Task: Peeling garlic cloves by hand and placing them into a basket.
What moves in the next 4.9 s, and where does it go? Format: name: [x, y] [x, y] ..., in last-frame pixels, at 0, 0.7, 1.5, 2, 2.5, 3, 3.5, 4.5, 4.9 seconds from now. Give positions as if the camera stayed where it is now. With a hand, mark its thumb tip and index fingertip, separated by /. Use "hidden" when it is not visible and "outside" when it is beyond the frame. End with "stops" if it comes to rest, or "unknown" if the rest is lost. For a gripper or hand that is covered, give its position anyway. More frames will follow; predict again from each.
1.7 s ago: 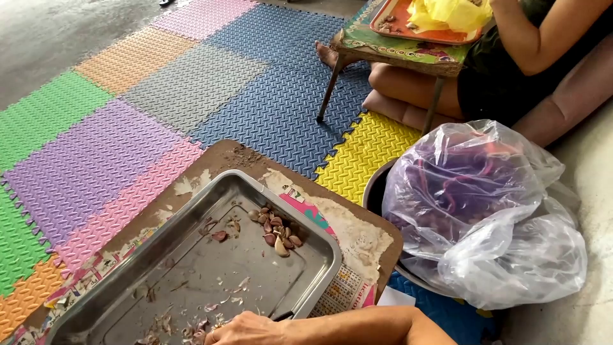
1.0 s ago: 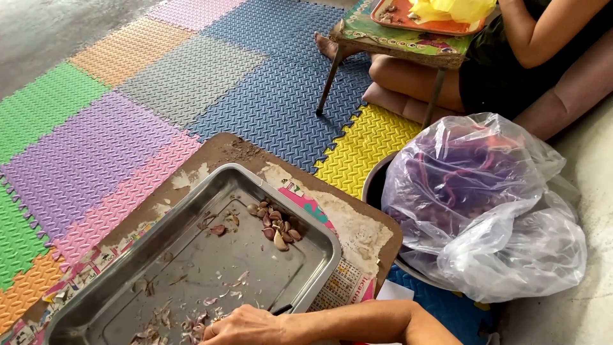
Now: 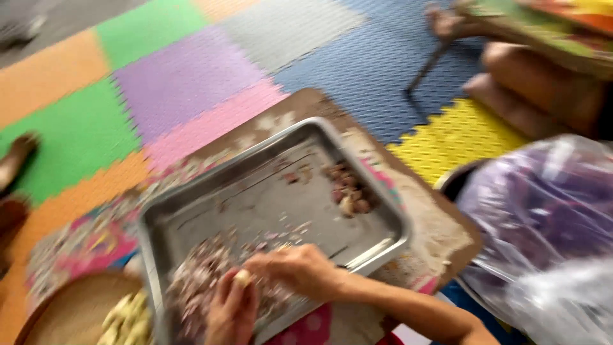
small black-handled knife: [302, 268] [271, 283] [274, 286] [273, 288] [276, 282] [277, 282] [278, 282] [276, 287] [284, 274]
left hand: [240, 281]/[238, 275] [239, 291]/[234, 278] [237, 290]/[237, 277] [236, 290]/[236, 275] [240, 295]/[241, 277] [243, 294]/[239, 275] [244, 294]/[243, 278] [236, 291]/[237, 274] [244, 294]/[244, 277]
right hand: [266, 273]/[248, 266] [262, 287]/[238, 277] [265, 279]/[241, 275] [263, 288]/[237, 281] [269, 274]/[244, 269] [265, 280]/[241, 266] [266, 274]/[243, 270] [260, 290]/[239, 281] [266, 272]/[247, 267]

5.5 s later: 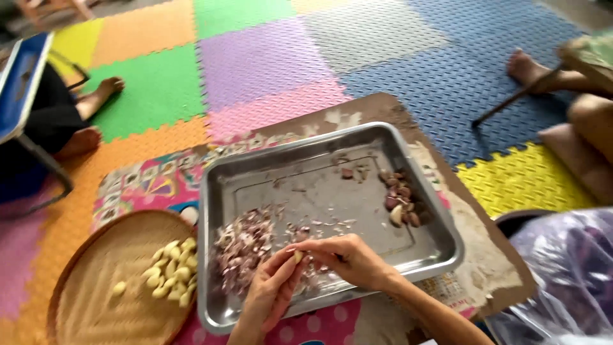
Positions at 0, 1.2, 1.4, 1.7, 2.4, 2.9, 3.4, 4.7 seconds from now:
small black-handled knife: [337, 258] [350, 249] [347, 248] [338, 248] [331, 248] [335, 250] [337, 256] [403, 195]
pale peeled garlic clove: [298, 256] [278, 249] [276, 249] [279, 246] [288, 247] [284, 251] [145, 271] hidden
left hand: [295, 261]/[299, 245] [274, 252]/[281, 242] [273, 254]/[280, 242] [274, 253]/[279, 240] [283, 257]/[287, 242] [276, 253]/[283, 239] [148, 274]/[155, 259] [349, 180]/[349, 174]
right hand: [315, 253]/[297, 244] [320, 239]/[320, 229] [321, 240]/[314, 227] [313, 248]/[309, 228] [314, 250]/[313, 240] [315, 251]/[317, 244] [313, 264]/[330, 258] [387, 187]/[379, 191]

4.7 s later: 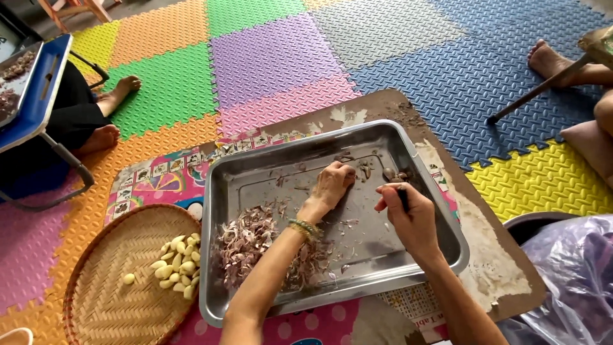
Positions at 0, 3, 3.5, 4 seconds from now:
small black-handled knife: [402, 196] [361, 252] [363, 252] [342, 255]
purple-skinned garlic clove: [351, 175] hidden hidden [292, 245]
right hand: [386, 188]/[378, 192] [316, 250]/[310, 238] [315, 253]/[310, 236] [311, 248]/[310, 243]

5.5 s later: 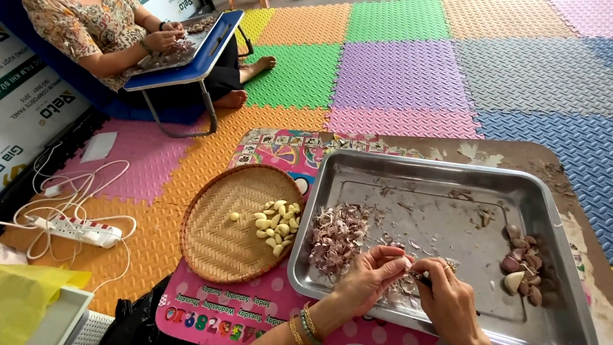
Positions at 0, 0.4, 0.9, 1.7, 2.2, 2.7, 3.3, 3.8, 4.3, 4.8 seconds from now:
small black-handled knife: [436, 287] [431, 288] [425, 281] [430, 269] [423, 273] [437, 282] [435, 273] [431, 272] hidden hidden
purple-skinned garlic clove: [407, 262] [407, 260] [404, 259] [395, 248] [396, 252] [396, 254] [394, 248] [391, 248] hidden hidden
left hand: [401, 263]/[402, 254] [400, 260]/[400, 252] [399, 258]/[400, 249] [392, 256]/[389, 242] [395, 259]/[396, 244] [399, 261]/[396, 248] [394, 255]/[394, 244] [388, 256]/[390, 241] [391, 257]/[391, 246] [406, 285]/[406, 266]
right hand: [418, 276]/[417, 268] [415, 278]/[418, 269] [415, 276]/[415, 264] [420, 271]/[413, 246] [415, 273]/[407, 249] [416, 272]/[406, 250] [419, 263]/[403, 248] [416, 265]/[404, 248] [421, 269]/[410, 253] [472, 237]/[464, 222]

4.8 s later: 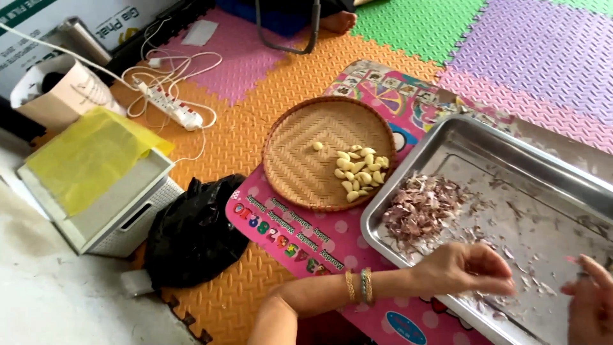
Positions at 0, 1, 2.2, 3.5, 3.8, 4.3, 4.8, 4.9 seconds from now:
small black-handled knife: hidden [534, 295] [535, 301] [558, 323] [561, 328] [565, 314] [557, 319] [559, 320]
purple-skinned garlic clove: hidden [516, 275] [511, 272] [513, 264] [512, 265] [507, 256] [518, 265] [519, 266]
left hand: [504, 296]/[510, 276] [508, 268]/[515, 263] [502, 263]/[507, 258] [500, 260]/[505, 255] [499, 260]/[504, 257] [498, 253]/[504, 249] [516, 275]/[516, 257] [513, 273]/[516, 256]
right hand: [592, 280]/[585, 259] [523, 295]/[519, 265] [521, 298]/[522, 269] [538, 297]/[537, 270] [540, 299]/[539, 268] [539, 294]/[545, 260] [537, 294]/[532, 265] [539, 294]/[534, 266]

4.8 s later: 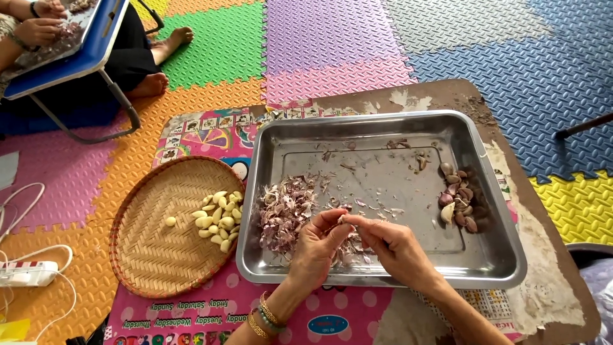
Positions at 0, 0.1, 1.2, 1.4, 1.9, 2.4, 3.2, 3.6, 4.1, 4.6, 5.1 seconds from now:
small black-handled knife: [381, 243] [382, 244] [394, 235] [385, 242] [392, 247] [404, 223] [383, 237] [382, 238] [383, 234] [379, 237] [380, 232]
left hand: [347, 229]/[344, 213] [346, 228]/[344, 213] [343, 235]/[341, 216] [346, 235]/[342, 217] [343, 229]/[345, 214] [343, 230]/[346, 217] [340, 229]/[344, 219] [346, 233]/[344, 220] [340, 225]/[342, 214] [334, 221]/[334, 212] [338, 226]/[336, 215]
right hand: [363, 234]/[347, 217] [365, 233]/[348, 217] [374, 231]/[365, 210] [365, 237]/[351, 213] [369, 233]/[351, 217] [385, 222]/[380, 203] [368, 238]/[350, 219] [368, 236]/[351, 221] [368, 226]/[352, 212] [361, 232]/[348, 208] [365, 227]/[350, 211]

